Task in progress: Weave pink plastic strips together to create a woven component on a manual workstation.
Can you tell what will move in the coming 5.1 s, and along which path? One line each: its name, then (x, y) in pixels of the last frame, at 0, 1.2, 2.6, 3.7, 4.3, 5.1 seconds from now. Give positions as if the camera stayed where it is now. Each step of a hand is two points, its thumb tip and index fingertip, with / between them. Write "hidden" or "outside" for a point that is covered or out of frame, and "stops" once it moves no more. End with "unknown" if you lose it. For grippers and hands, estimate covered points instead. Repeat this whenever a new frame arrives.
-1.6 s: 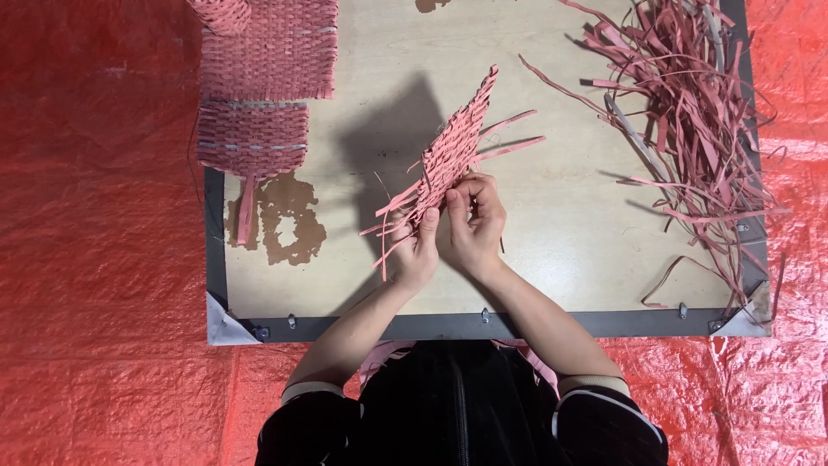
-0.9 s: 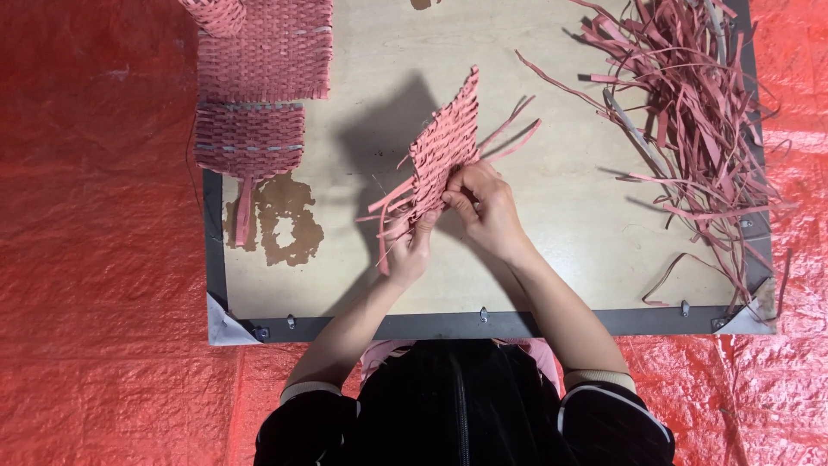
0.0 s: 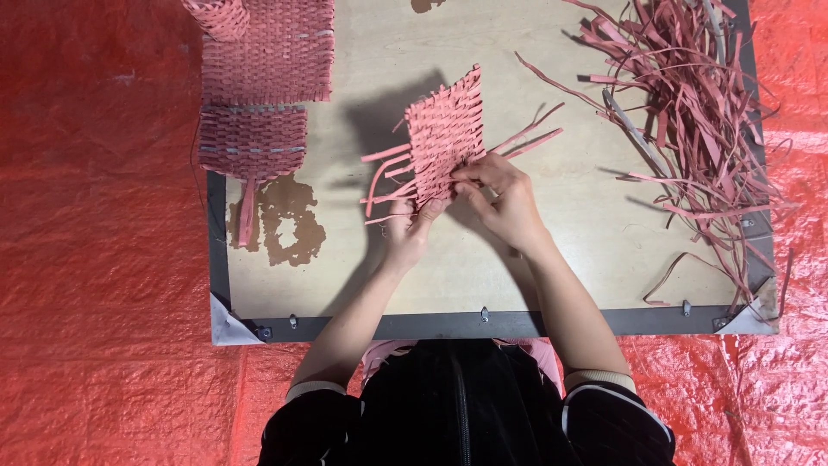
pink woven square panel with loose strip ends: (445, 138) (472, 133) (453, 136) (469, 139) stops
left hand: (443, 199)/(436, 173) (439, 199)/(446, 204) (396, 189)/(407, 167) (411, 198)/(412, 191) (430, 207)/(428, 193) (429, 203)/(427, 193)
right hand: (453, 185)/(455, 180) (424, 180)/(432, 193) (455, 193)/(435, 193) (465, 183)/(460, 178) (444, 189)/(453, 192) (439, 202)/(442, 197)

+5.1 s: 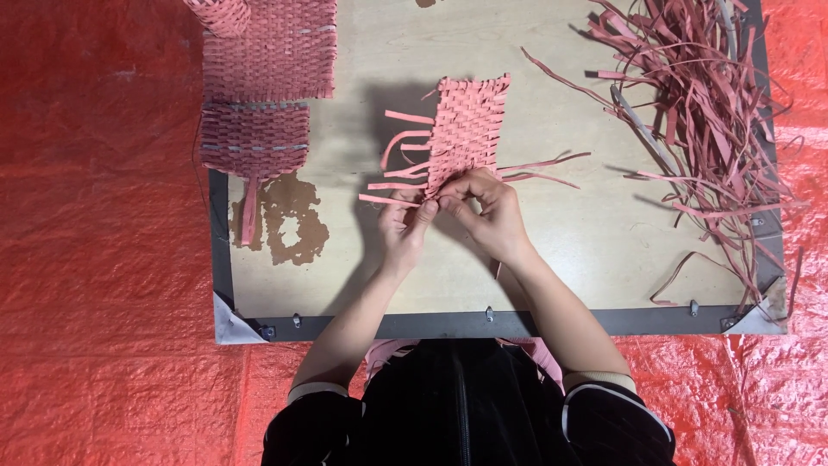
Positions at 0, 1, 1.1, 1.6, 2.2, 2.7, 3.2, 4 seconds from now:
pink woven square panel with loose strip ends: (467, 135) (471, 139) (470, 138) (479, 141) (471, 137) (475, 140) (469, 136) (483, 148)
right hand: (438, 201)/(441, 196) (453, 199)/(453, 199) (450, 199)/(451, 200) (446, 199)/(447, 189) (445, 187)/(448, 188) (443, 189)/(446, 190) (444, 180)/(449, 184) (430, 187)/(435, 196)

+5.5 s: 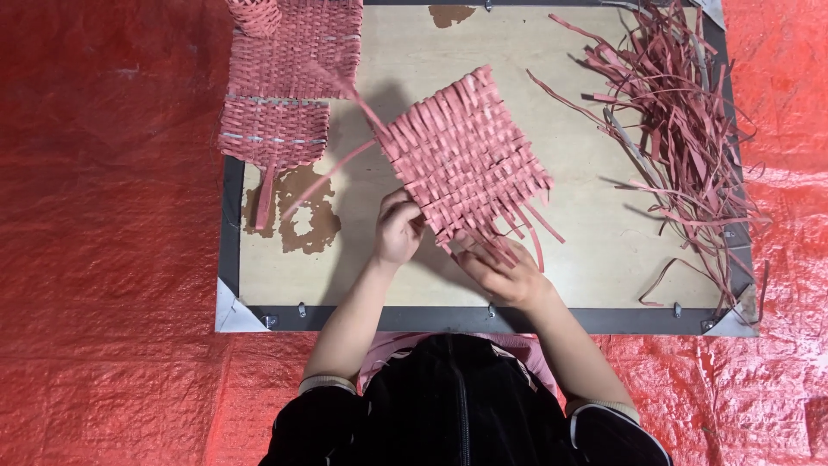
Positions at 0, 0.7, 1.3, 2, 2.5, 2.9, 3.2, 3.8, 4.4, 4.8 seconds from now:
pink woven square panel with loose strip ends: (463, 155) (471, 151) (460, 144) (452, 142) (458, 148) (451, 136) (443, 129) (435, 129) (440, 131) (449, 131)
left hand: (418, 212)/(422, 210) (453, 214)/(450, 209) (451, 207)/(448, 197) (449, 209)/(444, 199) (450, 212)/(447, 207) (448, 203)/(451, 193) (444, 198)/(441, 184) (440, 190)/(429, 179) (437, 182)/(426, 172) (441, 190)/(439, 176)
right hand: (465, 269)/(458, 263) (486, 211)/(493, 210) (474, 209)/(478, 212) (476, 202)/(475, 206) (467, 205)/(472, 208) (464, 201)/(467, 203) (469, 208)/(463, 217) (448, 217)/(443, 219) (451, 209)/(449, 216) (456, 203)/(458, 203)

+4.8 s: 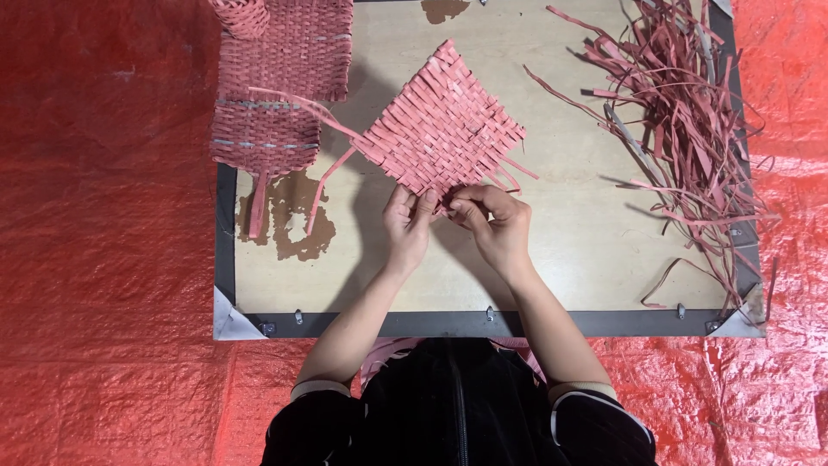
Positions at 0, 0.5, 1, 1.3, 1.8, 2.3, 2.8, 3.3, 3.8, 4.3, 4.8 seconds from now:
pink woven square panel with loose strip ends: (441, 127) (431, 130) (444, 144) (438, 146) (435, 146) (422, 145) (375, 126) (408, 136) (411, 136) (401, 136) (420, 133)
left hand: (435, 188)/(432, 173) (433, 197)/(430, 193) (443, 192)/(442, 207) (441, 197)/(442, 193) (441, 196)/(439, 189) (433, 193)/(433, 189) (402, 179)/(397, 169) (429, 189)/(424, 185) (433, 189)/(429, 185) (422, 187)/(418, 184) (413, 193)/(423, 201)
right hand: (450, 201)/(452, 201) (452, 197)/(453, 199) (454, 198)/(461, 202) (455, 190)/(457, 195) (449, 186)/(455, 192) (454, 186)/(453, 189) (449, 186)/(451, 180) (444, 189)/(450, 189) (446, 187)/(452, 190) (444, 207)/(443, 199) (438, 209)/(445, 206)

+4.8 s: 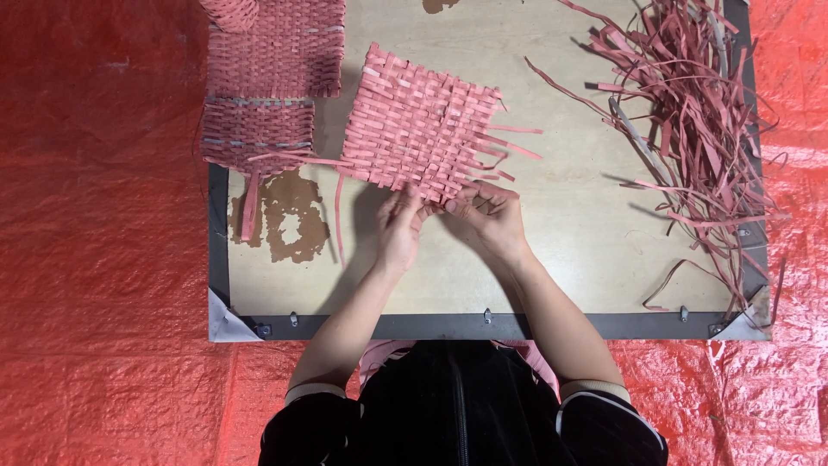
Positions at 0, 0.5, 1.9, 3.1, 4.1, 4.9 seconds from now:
pink woven square panel with loose strip ends: (418, 126) (394, 125) (404, 129) (407, 129) (417, 129) (437, 118)
left hand: (412, 188)/(422, 196) (403, 184)/(405, 182) (414, 190)/(419, 193) (419, 187)/(426, 187) (423, 189)/(429, 197) (418, 188)/(417, 183)
right hand: (437, 205)/(445, 202) (455, 208)/(456, 200) (457, 203)/(468, 208) (451, 198)/(464, 204) (450, 192)/(462, 197) (441, 212)/(450, 209)

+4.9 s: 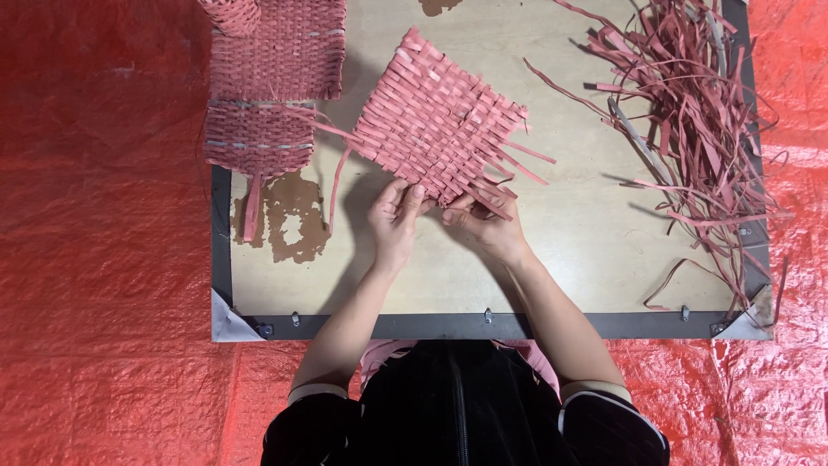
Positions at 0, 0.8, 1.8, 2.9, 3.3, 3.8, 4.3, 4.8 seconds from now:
pink woven square panel with loose strip ends: (436, 120) (433, 119) (435, 124) (435, 123) (431, 119) (429, 120) (424, 119) (411, 124)
left hand: (417, 189)/(417, 185) (424, 193)/(420, 182) (419, 188)/(416, 179) (429, 189)/(420, 185) (431, 190)/(423, 184) (437, 198)/(429, 187) (436, 195)/(427, 176) (429, 195)/(425, 191)
right hand: (440, 213)/(448, 210) (444, 215)/(451, 210) (443, 214)/(449, 206) (443, 207)/(451, 207) (443, 205)/(456, 209) (449, 198)/(468, 198) (454, 198)/(463, 194) (434, 206)/(440, 199)

